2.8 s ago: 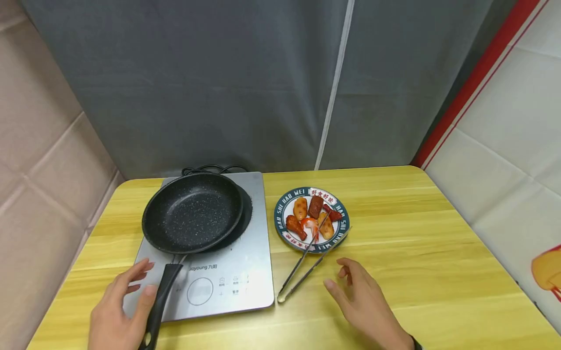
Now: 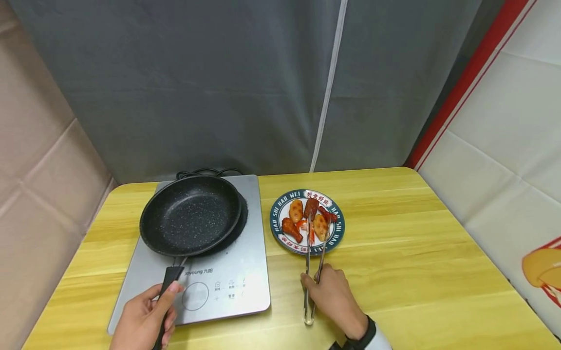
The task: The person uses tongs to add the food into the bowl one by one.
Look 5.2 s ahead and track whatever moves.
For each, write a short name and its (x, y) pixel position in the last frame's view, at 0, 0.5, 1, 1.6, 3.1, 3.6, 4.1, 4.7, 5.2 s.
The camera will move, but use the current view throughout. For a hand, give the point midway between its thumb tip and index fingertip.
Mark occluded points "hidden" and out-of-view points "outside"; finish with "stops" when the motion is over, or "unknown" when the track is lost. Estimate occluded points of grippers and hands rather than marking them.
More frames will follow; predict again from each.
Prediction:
metal tongs: (315, 261) (332, 247) (350, 227) (352, 234) (352, 236) (336, 220) (295, 213) (246, 205) (229, 203)
dark red chicken drumstick: (328, 215) (328, 215) (328, 215) (328, 215) (328, 214) (307, 198) (258, 192) (213, 196) (202, 201)
right hand: (309, 281) (328, 267) (354, 243) (363, 247) (366, 257) (351, 240) (310, 232) (267, 222) (243, 216)

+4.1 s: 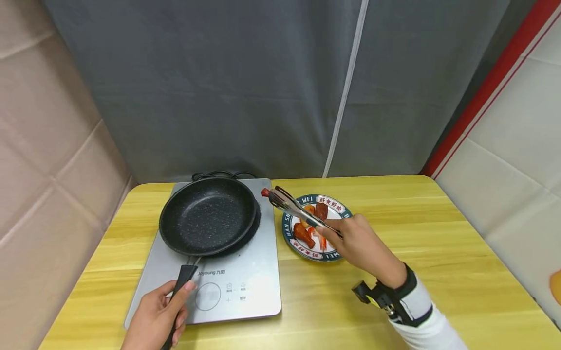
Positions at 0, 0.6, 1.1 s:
metal tongs: (307, 218) (260, 208) (243, 205)
dark red chicken drumstick: (272, 196) (228, 198) (218, 202)
right hand: (321, 238) (279, 225) (257, 218)

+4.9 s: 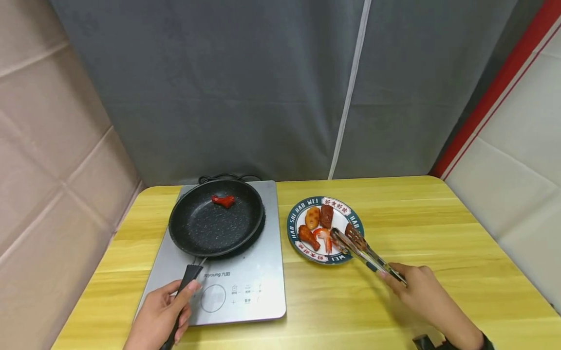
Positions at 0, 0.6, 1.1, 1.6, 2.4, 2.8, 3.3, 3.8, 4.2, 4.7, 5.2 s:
metal tongs: (368, 257) (368, 253) (370, 252) (361, 243) (290, 218) (257, 217) (232, 218) (224, 218) (224, 216) (225, 213) (224, 217)
orange grilled chicken wing: (341, 240) (343, 235) (346, 232) (335, 223) (261, 200) (229, 203) (207, 211) (201, 216) stops
right hand: (383, 270) (382, 274) (387, 274) (380, 266) (308, 239) (273, 234) (248, 232) (238, 232) (237, 230) (237, 228) (237, 233)

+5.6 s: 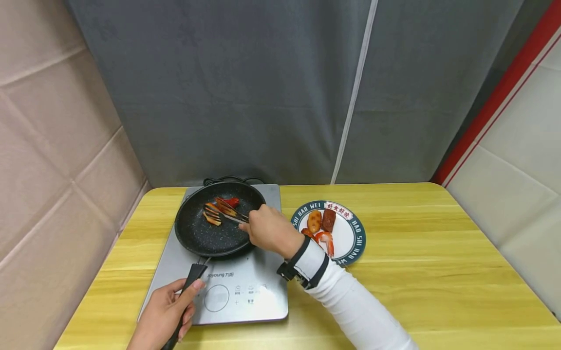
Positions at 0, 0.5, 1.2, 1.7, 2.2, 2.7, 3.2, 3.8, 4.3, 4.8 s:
metal tongs: (231, 216) (242, 217) (302, 227) (331, 230) (345, 234) (351, 235) (355, 236) (357, 235) (353, 231) (335, 226)
brown rectangular meat piece: (329, 220) (329, 220) (329, 220) (329, 220) (329, 220) (329, 220) (335, 223) (334, 221) (327, 214) (303, 208)
right hand: (245, 231) (258, 236) (319, 252) (345, 253) (358, 258) (366, 259) (370, 261) (372, 258) (368, 255) (354, 251)

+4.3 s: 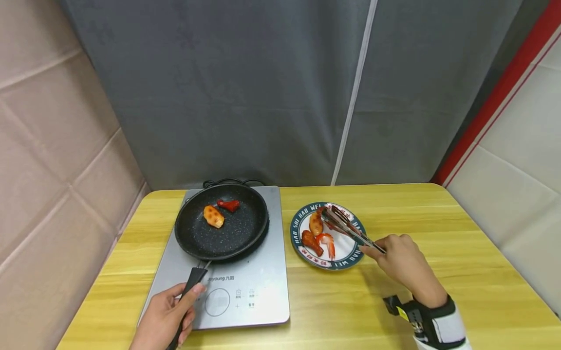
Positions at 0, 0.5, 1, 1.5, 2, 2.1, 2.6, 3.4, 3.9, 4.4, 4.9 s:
metal tongs: (354, 232) (336, 228) (293, 224) (251, 233) (234, 235) (232, 235) (227, 239) (229, 237) (275, 221) (326, 225) (337, 232)
brown rectangular meat piece: (329, 216) (305, 210) (257, 209) (221, 226) (206, 232) (205, 233) stops
right hand: (370, 256) (356, 253) (314, 249) (273, 255) (251, 254) (250, 254) (241, 258) (247, 260) (291, 248) (338, 249) (347, 257)

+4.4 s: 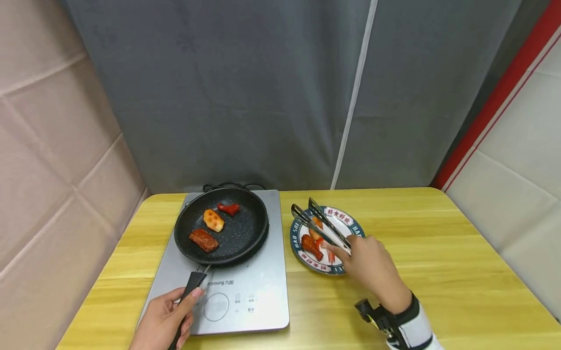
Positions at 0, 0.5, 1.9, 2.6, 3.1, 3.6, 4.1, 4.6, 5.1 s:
metal tongs: (326, 228) (337, 236) (337, 238) (324, 227) (284, 226) (264, 226) (262, 224) stops
orange grilled chicken wing: (316, 227) (316, 227) (316, 222) (296, 206) (255, 210) (241, 219) (243, 220) stops
right hand: (338, 253) (347, 260) (353, 259) (339, 251) (302, 249) (279, 244) (275, 236) stops

